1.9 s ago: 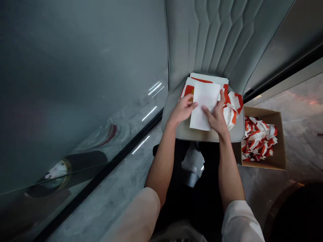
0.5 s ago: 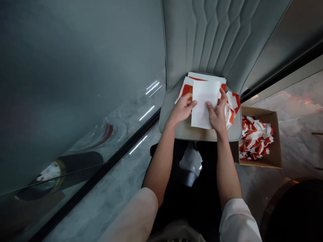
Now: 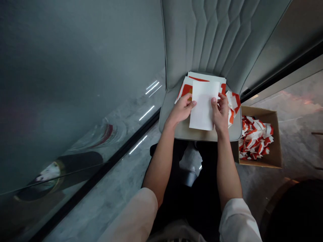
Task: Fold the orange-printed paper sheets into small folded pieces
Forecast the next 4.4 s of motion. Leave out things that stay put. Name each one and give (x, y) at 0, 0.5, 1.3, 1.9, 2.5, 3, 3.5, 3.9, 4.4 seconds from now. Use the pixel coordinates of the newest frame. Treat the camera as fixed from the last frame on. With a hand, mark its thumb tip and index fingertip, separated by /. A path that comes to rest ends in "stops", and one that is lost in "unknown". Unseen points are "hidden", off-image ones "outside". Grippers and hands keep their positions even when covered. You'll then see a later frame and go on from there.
white paper sheet with orange and gold print: (204, 106) (203, 108) (200, 107) (196, 100) (190, 95) (191, 98) (197, 109) (209, 107) (204, 117)
right hand: (214, 100)/(216, 93) (220, 98)/(217, 102) (220, 98)/(215, 98) (206, 104)/(206, 109) (200, 112)/(203, 116) (201, 113)/(203, 111) (207, 108)/(212, 103) (215, 110)/(217, 109) (206, 124)/(211, 117)

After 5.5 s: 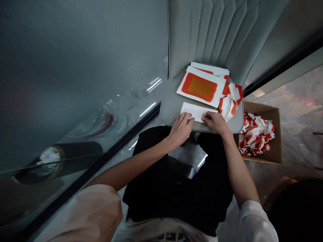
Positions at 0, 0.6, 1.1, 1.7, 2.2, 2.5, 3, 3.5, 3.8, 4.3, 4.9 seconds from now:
white paper sheet with orange and gold print: (199, 113) (199, 114) (199, 114) (199, 114) (199, 113) (199, 114) (200, 114) (199, 114) (199, 113) (197, 116) (201, 123)
left hand: (191, 125)/(196, 120) (192, 131)/(196, 120) (189, 131)/(196, 121) (183, 134)/(189, 119) (187, 133)/(192, 119) (188, 133)/(192, 120) (187, 121)/(189, 117) (187, 117)/(182, 106) (186, 117)/(183, 110) (191, 128)/(190, 130) (191, 131)/(184, 125)
right hand: (203, 119)/(203, 120) (207, 120)/(208, 121) (195, 134)/(193, 120) (204, 140)/(207, 123) (202, 137)/(206, 122) (203, 138)/(206, 123) (206, 133)/(207, 123) (210, 125)/(210, 119) (211, 123)/(212, 118) (207, 123)/(214, 122) (204, 127)/(214, 124)

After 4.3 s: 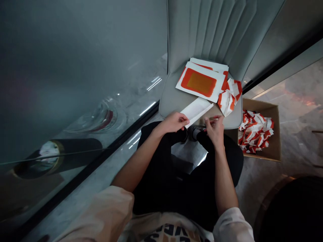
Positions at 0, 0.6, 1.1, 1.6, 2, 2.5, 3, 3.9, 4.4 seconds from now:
white paper sheet with orange and gold print: (196, 112) (200, 119) (194, 124) (197, 123) (196, 123) (192, 119) (195, 108) (197, 112) (195, 108)
left hand: (190, 123)/(188, 125) (190, 126)/(182, 120) (196, 132)/(189, 118) (199, 134)/(195, 121) (199, 135)/(196, 118) (189, 130)/(189, 115) (185, 116)/(179, 105) (184, 118)/(182, 109) (180, 111)/(178, 108)
right hand: (205, 118)/(212, 117) (203, 121)/(212, 119) (198, 127)/(201, 123) (202, 124)/(205, 125) (204, 118)/(202, 122) (209, 115)/(211, 115) (212, 116)/(218, 115) (213, 112)/(218, 113) (211, 108)/(216, 112)

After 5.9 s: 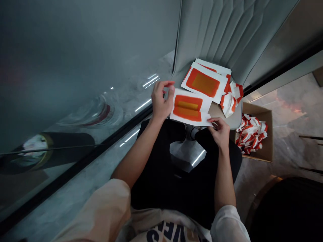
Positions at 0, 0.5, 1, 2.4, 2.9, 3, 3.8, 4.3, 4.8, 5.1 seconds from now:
white paper sheet with orange and gold print: (190, 108) (192, 117) (193, 116) (194, 118) (195, 119) (196, 118) (195, 117) (196, 115) (197, 115) (198, 116)
left hand: (176, 88)/(176, 86) (191, 138)/(194, 120) (183, 132)/(195, 121) (185, 122)/(181, 114) (188, 123)/(188, 119) (188, 123)/(188, 118) (187, 124)/(187, 122) (187, 126)/(188, 123) (188, 126)/(189, 124) (190, 127)/(191, 125)
right hand: (209, 125)/(210, 123) (206, 137)/(205, 136) (207, 129)/(213, 129) (206, 123)/(205, 122) (203, 128)/(204, 122) (203, 127)/(204, 121) (199, 129)/(200, 123) (193, 129)/(193, 124) (195, 128)/(196, 124) (199, 128)/(198, 127)

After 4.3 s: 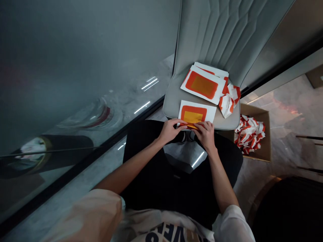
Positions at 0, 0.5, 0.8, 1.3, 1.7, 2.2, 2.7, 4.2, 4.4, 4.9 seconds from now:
white paper sheet with orange and gold print: (195, 116) (197, 116) (198, 117) (196, 116) (198, 109) (196, 111) (195, 118) stops
left hand: (187, 126)/(187, 123) (188, 126)/(189, 125) (190, 128)/(191, 126) (190, 127)/(191, 127) (192, 112)/(194, 113) (192, 113)/(191, 117) (191, 116)/(190, 119) (191, 124)/(189, 120) (188, 123)/(188, 121) (187, 120)/(188, 120)
right hand: (192, 129)/(193, 124) (195, 128)/(195, 124) (198, 128)/(198, 127) (199, 129)/(198, 127) (204, 115)/(202, 113) (205, 116)/(203, 117) (202, 119)/(202, 120) (203, 121)/(203, 121) stops

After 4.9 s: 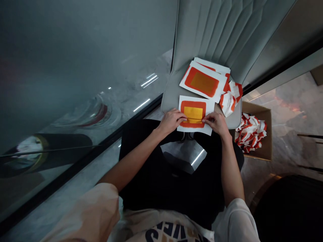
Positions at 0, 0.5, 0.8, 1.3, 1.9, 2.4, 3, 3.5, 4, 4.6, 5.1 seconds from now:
white paper sheet with orange and gold print: (195, 115) (195, 115) (195, 115) (197, 115) (196, 116) (198, 124) stops
left hand: (186, 119)/(187, 119) (187, 124)/(193, 122) (195, 134)/(193, 120) (192, 135)/(192, 119) (185, 129)/(194, 120) (183, 142)/(193, 122) (189, 129)/(193, 123) (184, 127)/(194, 123) (185, 124)/(191, 122) (189, 122)/(188, 108) (188, 124)/(189, 113)
right hand: (202, 120)/(204, 121) (208, 120)/(209, 118) (212, 120)/(208, 118) (203, 122)/(202, 121) (203, 109)/(205, 108) (205, 129)/(207, 129) (200, 113)/(205, 110) (198, 113)/(202, 111) (197, 114)/(200, 112) (207, 116)/(206, 112) (206, 118)/(208, 114)

